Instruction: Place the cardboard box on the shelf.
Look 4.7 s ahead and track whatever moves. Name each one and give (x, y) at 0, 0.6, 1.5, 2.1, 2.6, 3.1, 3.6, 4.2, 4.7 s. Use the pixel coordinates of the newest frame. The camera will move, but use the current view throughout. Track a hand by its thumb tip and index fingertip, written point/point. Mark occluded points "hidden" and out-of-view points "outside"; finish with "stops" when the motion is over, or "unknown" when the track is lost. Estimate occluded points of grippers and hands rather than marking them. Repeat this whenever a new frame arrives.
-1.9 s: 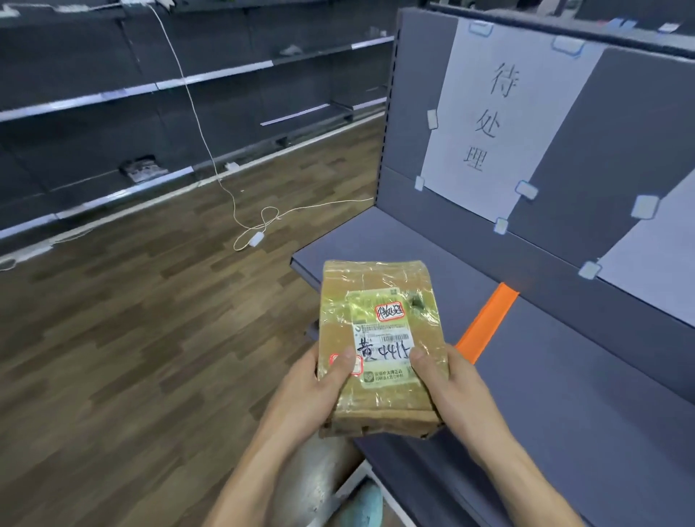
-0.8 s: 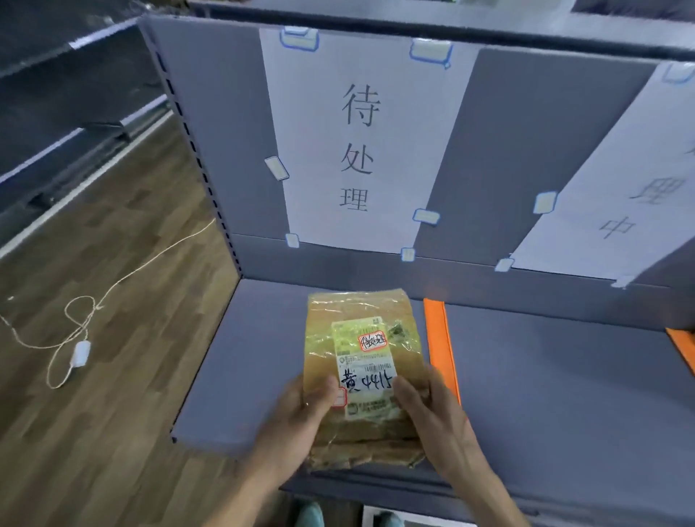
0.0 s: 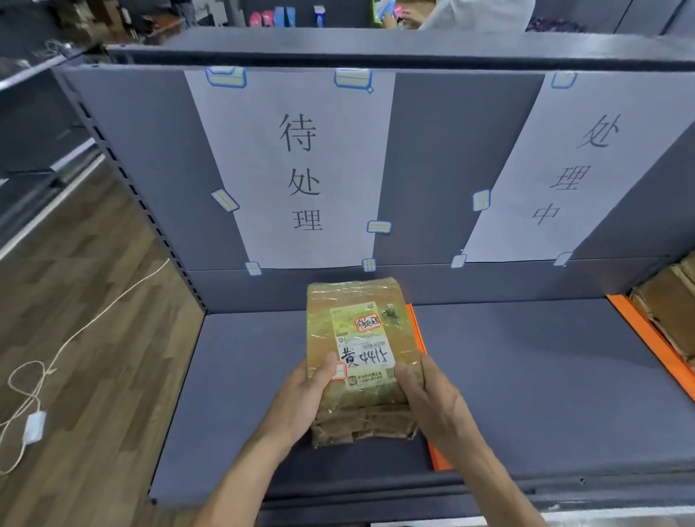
taped cardboard box with green label and red stickers: (362, 359) (364, 349) (361, 347) (362, 347) (363, 348) (367, 348) (367, 348) (366, 343) (378, 354)
left hand: (333, 352)/(342, 355) (340, 340)/(348, 345) (336, 338)/(342, 338) (331, 332)/(318, 317) (342, 368)/(310, 319) (343, 371)/(307, 322) (342, 375)/(307, 326) (367, 374)/(355, 321) (510, 417)/(501, 353)
right hand: (398, 364)/(399, 364) (400, 353)/(400, 355) (401, 342)/(398, 350) (411, 339)/(418, 329) (424, 363)/(426, 346) (456, 360)/(423, 355) (436, 359)/(416, 381) unknown

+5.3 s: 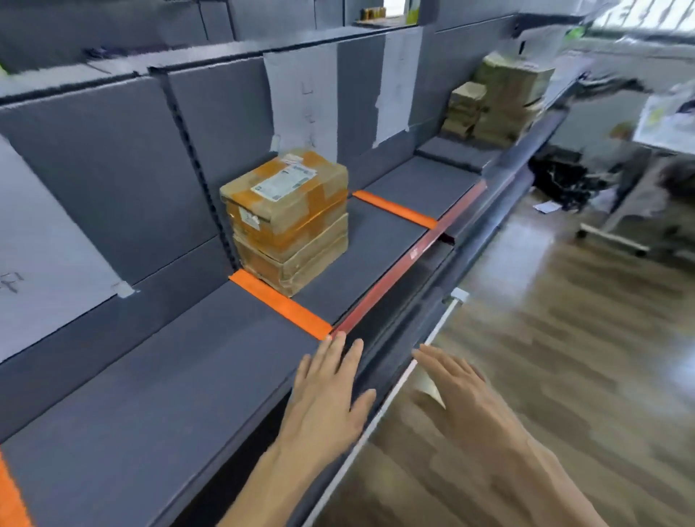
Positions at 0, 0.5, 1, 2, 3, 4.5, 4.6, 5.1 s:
cardboard box with blue fruit print: (515, 81) (515, 81) (515, 81) (515, 81) (515, 81) (521, 67) (521, 62) (499, 104)
left hand: (371, 379)/(357, 326) (479, 307)/(471, 269) (487, 233)/(483, 207) (563, 172)/(552, 156) (551, 108)/(534, 100) (542, 56)/(531, 51) (549, 47)/(534, 44) (523, 92)/(513, 83)
right hand: (413, 389)/(414, 345) (517, 328)/(525, 298) (519, 251)/(527, 233) (582, 182)/(583, 170) (571, 120)/(564, 112) (556, 49)/(550, 61) (556, 46)/(551, 54) (537, 79)/(519, 87)

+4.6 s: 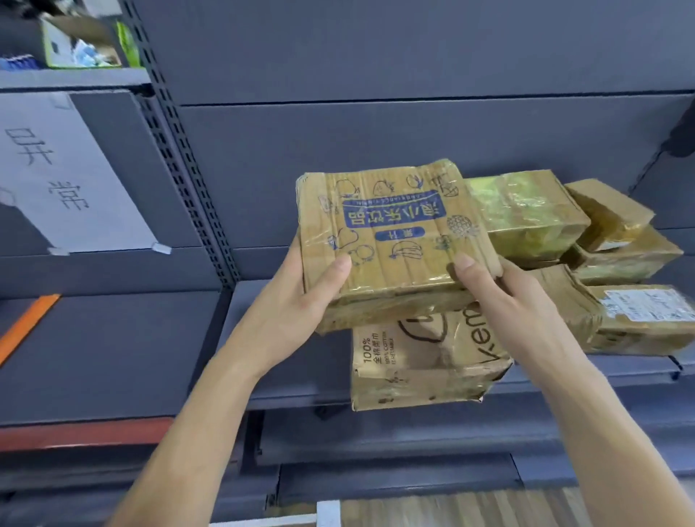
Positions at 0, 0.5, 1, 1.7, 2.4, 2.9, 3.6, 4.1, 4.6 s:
cardboard box with blue fruit print: (394, 241) (238, 309) (246, 360) (242, 330) (243, 341) (251, 344) (253, 334) (257, 341) (252, 343)
left hand: (347, 251)/(343, 215) (167, 334)/(172, 292) (181, 376)/(181, 333) (144, 296)/(165, 283) (162, 317)/(179, 318) (188, 349)/(186, 334) (209, 345)/(193, 324) (204, 344)/(206, 327) (210, 361)/(214, 350)
right hand: (465, 253)/(455, 268) (263, 323)/(272, 306) (264, 361)/(273, 359) (261, 307)/(285, 297) (263, 322)/(285, 324) (282, 336)/(284, 334) (270, 333)/(313, 302) (262, 347)/(281, 350) (255, 351)/(268, 353)

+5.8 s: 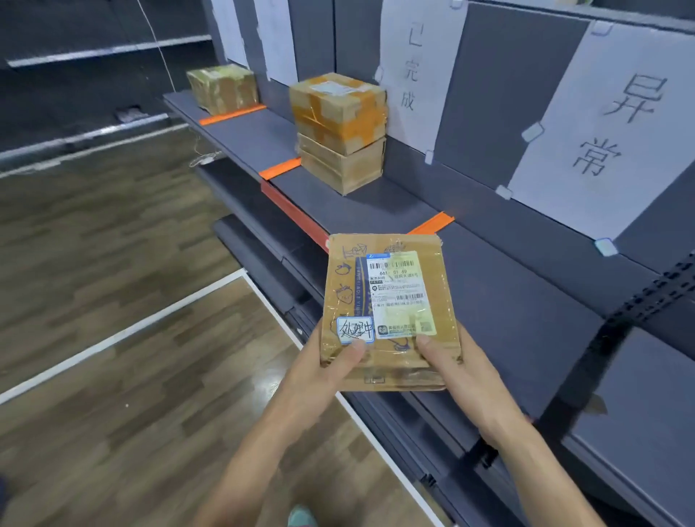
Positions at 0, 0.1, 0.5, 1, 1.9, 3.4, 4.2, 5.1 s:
cardboard box with blue fruit print: (389, 310) (361, 305) (289, 279) (282, 222) (231, 163) (240, 128) (239, 124) (255, 121)
left hand: (362, 341)/(358, 318) (323, 330)/(322, 309) (236, 292)/(238, 282) (244, 211)/(246, 207) (176, 136)/(186, 140) (197, 93)/(205, 95) (203, 96)/(212, 94) (213, 91)/(221, 90)
right hand: (422, 335)/(423, 312) (381, 324)/(384, 304) (287, 280)/(293, 267) (288, 205)/(291, 197) (213, 136)/(217, 130) (219, 102)/(225, 100) (205, 88)/(219, 95) (229, 96)/(238, 99)

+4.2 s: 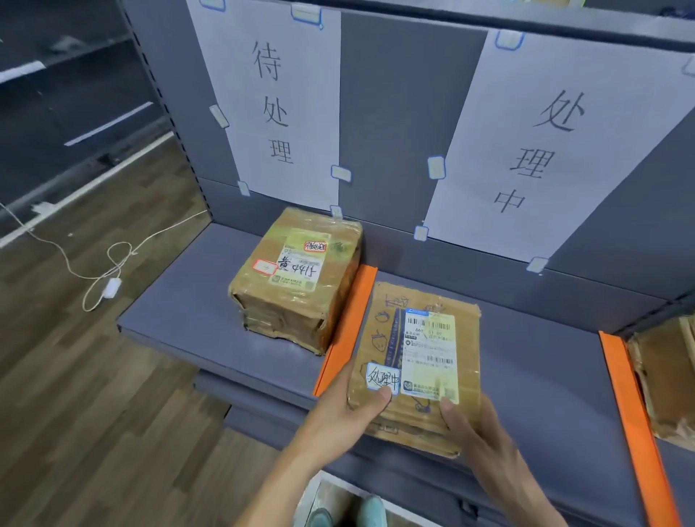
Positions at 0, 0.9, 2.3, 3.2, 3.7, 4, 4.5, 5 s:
cardboard box with blue fruit print: (418, 364) (413, 326) (419, 306) (405, 310) (405, 310) (405, 310) hidden hidden
left hand: (390, 385)/(384, 355) (385, 348)/(378, 322) (391, 324)/(374, 289) (451, 401)/(457, 348) outside outside outside outside
right hand: (450, 401)/(450, 377) (438, 349)/(442, 338) (440, 317)/(450, 322) (500, 436)/(545, 392) outside outside outside unknown

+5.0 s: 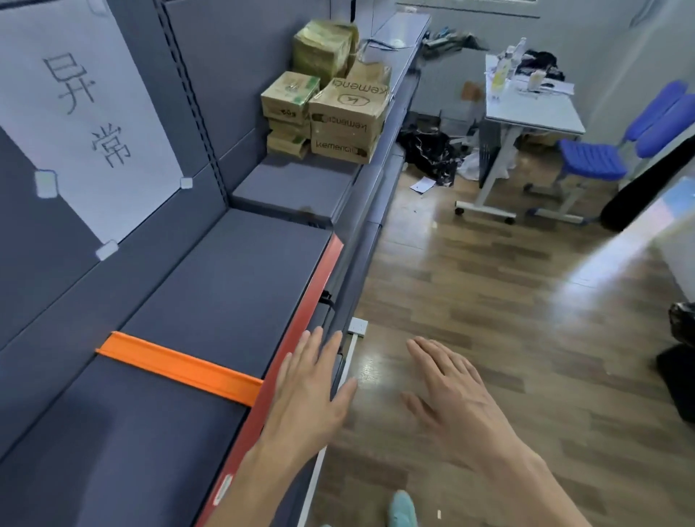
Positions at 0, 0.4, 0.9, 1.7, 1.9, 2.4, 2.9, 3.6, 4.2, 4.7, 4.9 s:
Kemenci cardboard box with K logo: (349, 120) (349, 120) (349, 120) (349, 120) (349, 120) (351, 122) (349, 140) (333, 152) (321, 159) (328, 157) (327, 168)
left hand: (351, 367)/(334, 319) (390, 262)/(370, 230) (407, 194)/(389, 173) (355, 132)/(336, 125) (355, 114)/(333, 115) (359, 104)/(340, 101) (363, 110)/(342, 113) (335, 114)/(320, 127) (318, 130)/(307, 128) (329, 115)/(313, 136) (320, 135)/(310, 149)
right hand: (405, 385)/(411, 331) (427, 275)/(426, 240) (437, 205)/(434, 178) (386, 115)/(380, 100) (383, 102)/(375, 88) (384, 93)/(377, 82) (373, 104)/(372, 100) (359, 96)/(352, 106) (348, 103)/(341, 115) (356, 90)/(345, 119) (351, 98)/(342, 123)

